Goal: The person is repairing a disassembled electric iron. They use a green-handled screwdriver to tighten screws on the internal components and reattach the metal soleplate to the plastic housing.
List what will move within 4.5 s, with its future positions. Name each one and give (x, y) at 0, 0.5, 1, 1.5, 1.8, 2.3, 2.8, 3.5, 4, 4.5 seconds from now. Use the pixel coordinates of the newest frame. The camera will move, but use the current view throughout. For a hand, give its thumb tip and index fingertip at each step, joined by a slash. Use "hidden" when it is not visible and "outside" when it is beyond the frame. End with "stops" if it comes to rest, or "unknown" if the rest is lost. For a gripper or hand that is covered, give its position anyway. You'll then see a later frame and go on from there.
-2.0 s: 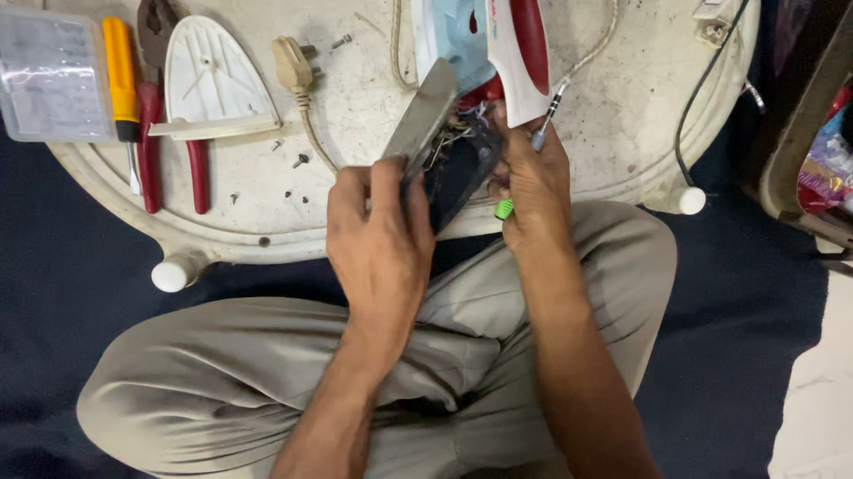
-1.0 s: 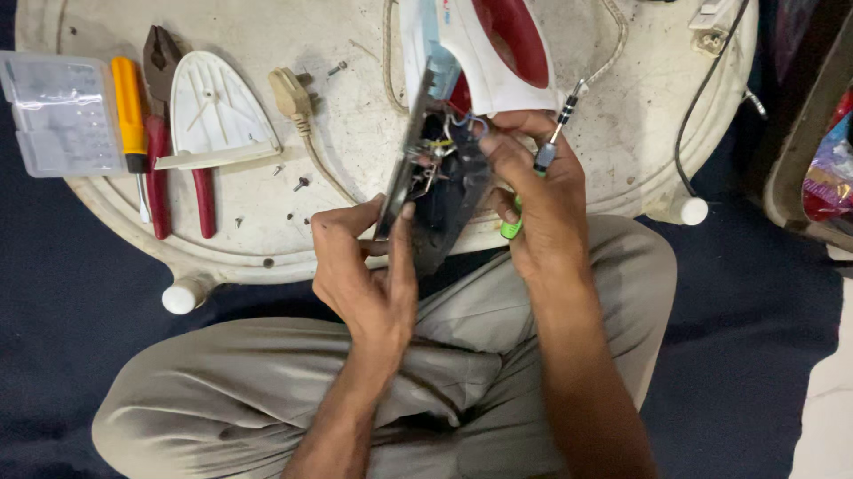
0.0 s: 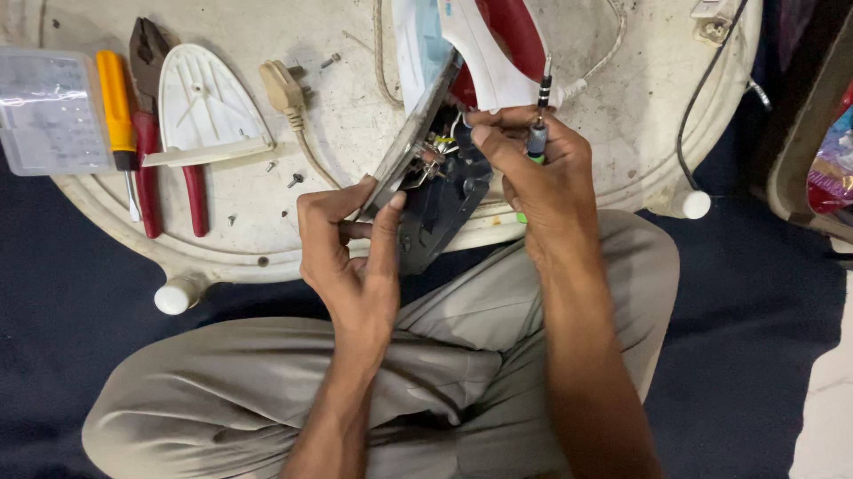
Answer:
green-handled screwdriver: (536, 149) (535, 153) (540, 165) (538, 162) (610, 153) (610, 133) (632, 160) (598, 123) (584, 122) (586, 121)
metal iron soleplate with black base: (424, 162) (422, 157) (428, 148) (422, 161) (408, 185) (427, 176) (418, 170) (418, 156) stops
left hand: (396, 201)/(369, 188) (405, 205)/(384, 193) (422, 202)/(393, 141) (403, 172)/(390, 130) (355, 188)/(370, 152) (394, 194)/(401, 150) (377, 185)/(390, 142) (382, 162)/(392, 117) (387, 160)/(387, 118) (381, 155)/(385, 116)
right hand: (481, 135)/(483, 124) (488, 131)/(499, 143) (499, 140)/(505, 134) (493, 141)/(479, 129) (577, 117)/(540, 122) (653, 103)/(644, 14) (618, 192)/(617, 108) (555, 138)/(548, 96) (543, 136)/(540, 94) (549, 136)/(534, 79)

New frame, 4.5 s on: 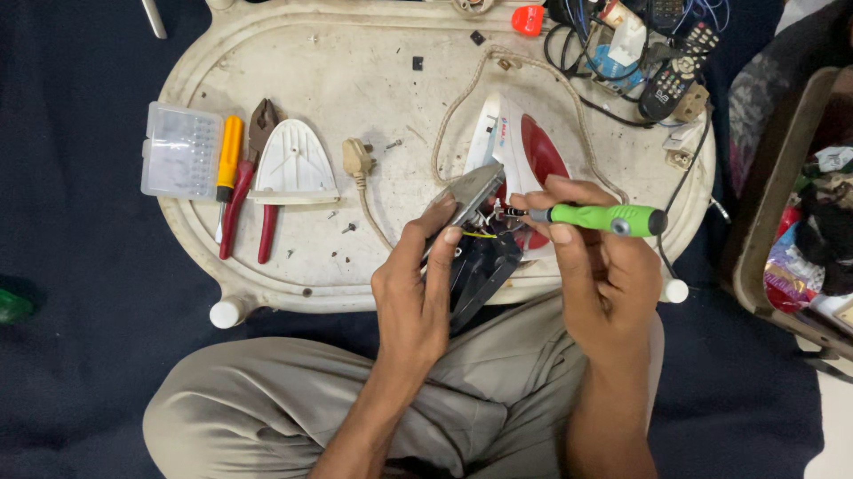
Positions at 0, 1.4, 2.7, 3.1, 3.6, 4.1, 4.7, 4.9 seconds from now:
green-handled screwdriver: (586, 217) (563, 166) (536, 182) (533, 196) (522, 195) (555, 206) (574, 216) (588, 228)
metal iron soleplate with black base: (471, 229) (451, 225) (452, 225) (460, 226) (459, 228) (460, 227) stops
left hand: (447, 229)/(449, 207) (424, 218)/(429, 199) (429, 220)/(432, 200) (439, 225)/(440, 203) (445, 226)/(441, 207) (450, 226)/(443, 203) (465, 237)/(457, 213) (466, 235)/(458, 215)
right hand: (563, 225)/(554, 191) (537, 184)/(562, 121) (506, 201)/(514, 161) (493, 207)/(514, 196) (497, 205)/(510, 176) (522, 211)/(519, 193) (603, 237)/(546, 236) (669, 252)/(566, 251)

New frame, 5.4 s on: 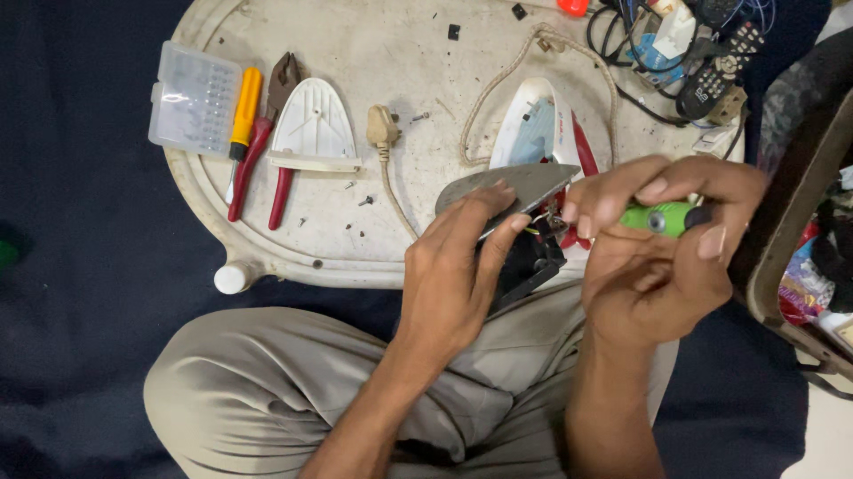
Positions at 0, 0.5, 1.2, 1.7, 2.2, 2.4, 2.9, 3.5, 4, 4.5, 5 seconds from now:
green-handled screwdriver: (649, 217) (663, 257) (623, 225) (615, 230) (618, 230) (615, 222) (622, 225) (623, 224) (593, 208) (601, 194) (604, 220)
left hand: (518, 219)/(507, 197) (522, 220)/(511, 197) (509, 213)/(502, 193) (506, 216)/(500, 194) (500, 212)/(498, 192) (493, 212)/(492, 188) (493, 211)/(493, 186) (485, 206)/(486, 190) (491, 210)/(490, 188) stops
right hand: (711, 224)/(654, 205) (757, 257)/(637, 253) (681, 244)/(591, 204) (637, 251)/(613, 208) (590, 249)/(596, 177) (580, 233)/(635, 172) (594, 226)/(664, 188) (582, 227)/(660, 195) (576, 222)/(622, 185) (586, 217)/(668, 190) (577, 221)/(669, 191)

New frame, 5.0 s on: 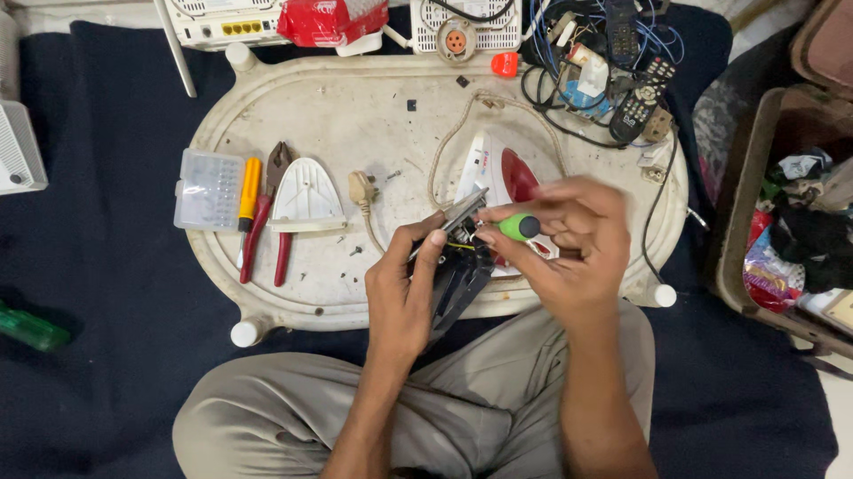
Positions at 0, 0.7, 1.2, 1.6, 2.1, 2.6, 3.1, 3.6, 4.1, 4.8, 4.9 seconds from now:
green-handled screwdriver: (513, 228) (515, 215) (515, 207) (451, 240) (464, 243) (545, 236) (521, 209) (541, 208) (555, 196) (637, 174) (581, 184)
left hand: (437, 236)/(439, 224) (436, 233)/(438, 219) (434, 232)/(436, 223) (433, 235)/(438, 219) (439, 236)/(441, 223) (438, 233)/(440, 220) (439, 232)/(441, 219) (434, 233)/(439, 220) (431, 232)/(436, 220) (422, 229)/(427, 217) (417, 230)/(425, 221)
right hand: (497, 233)/(551, 196) (505, 223)/(532, 189) (514, 222)/(520, 196) (468, 252)/(504, 203) (462, 243)/(481, 221) (494, 226)/(510, 208) (500, 217)/(529, 190) (517, 217)/(542, 191) (531, 206)/(546, 175) (614, 183)/(615, 162) (545, 200)/(558, 169)

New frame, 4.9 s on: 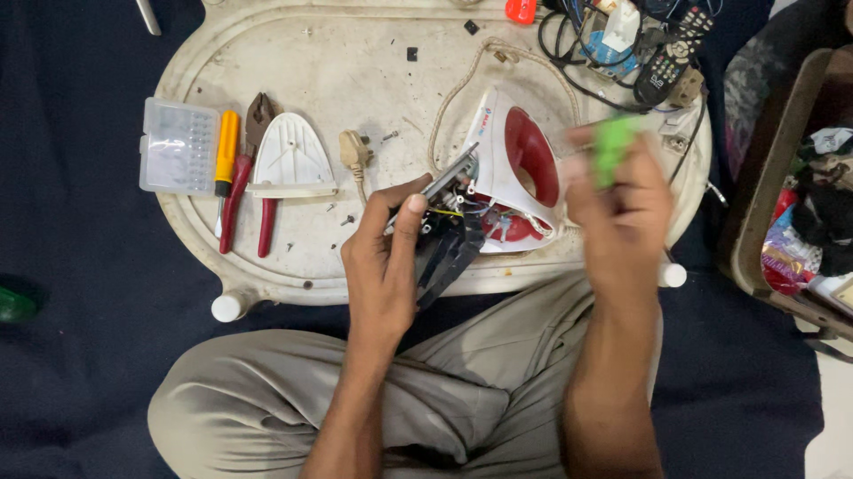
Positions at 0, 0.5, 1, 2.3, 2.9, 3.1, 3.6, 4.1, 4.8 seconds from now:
green-handled screwdriver: (609, 153) (491, 185) (478, 182) (488, 174) (480, 181) (476, 185) (477, 200) (487, 199) (471, 192)
metal iron soleplate with black base: (441, 212) (421, 201) (412, 199) (411, 179) (406, 180) (405, 182) (391, 222) (398, 232) (394, 234)
white and red iron housing: (514, 168) (503, 149) (506, 154) (502, 182) (483, 194) (481, 199) (474, 205) (461, 213) (456, 224)
left hand: (415, 200)/(423, 189) (394, 199)/(382, 173) (399, 217)/(405, 188) (415, 193)/(410, 191) (403, 183)/(399, 183) (393, 185)/(391, 189) (343, 236)/(304, 176) (363, 256)/(360, 224) (346, 248)/(376, 248)
right hand: (566, 171)/(583, 134) (465, 187)/(469, 156) (454, 184)/(460, 157) (451, 183)/(471, 156) (442, 188)/(464, 163) (441, 193)/(463, 165) (443, 204)/(448, 173) (448, 206)/(453, 171) (431, 213)/(433, 171)

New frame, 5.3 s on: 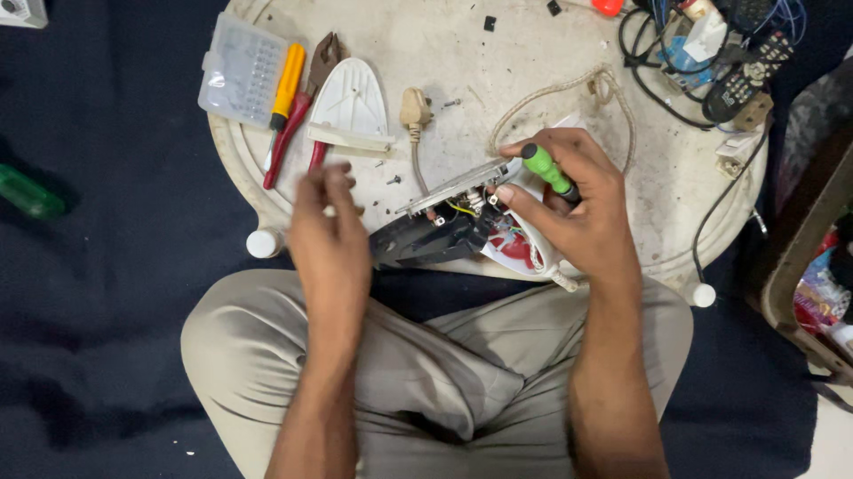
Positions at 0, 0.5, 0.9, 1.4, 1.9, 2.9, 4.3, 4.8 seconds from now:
green-handled screwdriver: (550, 173) (553, 178) (582, 212) (536, 223) (566, 216) (541, 232) (615, 188) (586, 222)
metal iron soleplate with black base: (444, 210) (461, 207) (459, 187) (455, 189) (454, 194) (465, 149) (438, 125) (473, 126)
white and red iron housing: (540, 200) (549, 200) (547, 190) (546, 190) (541, 189) (558, 180) (536, 179) (543, 260)
left hand: (339, 173)/(342, 162) (440, 206)/(451, 175) (436, 193)/(442, 162) (445, 181)/(411, 160) (465, 234)/(386, 174) (442, 197)/(444, 153) (420, 192)/(399, 187) (439, 203)/(415, 194)
right hand: (503, 194)/(514, 150) (504, 221)/(530, 156) (533, 216)/(555, 191) (503, 230)/(538, 205) (518, 213)/(557, 195) (509, 228)/(543, 230) (561, 193)/(588, 144) (536, 202)/(552, 173)

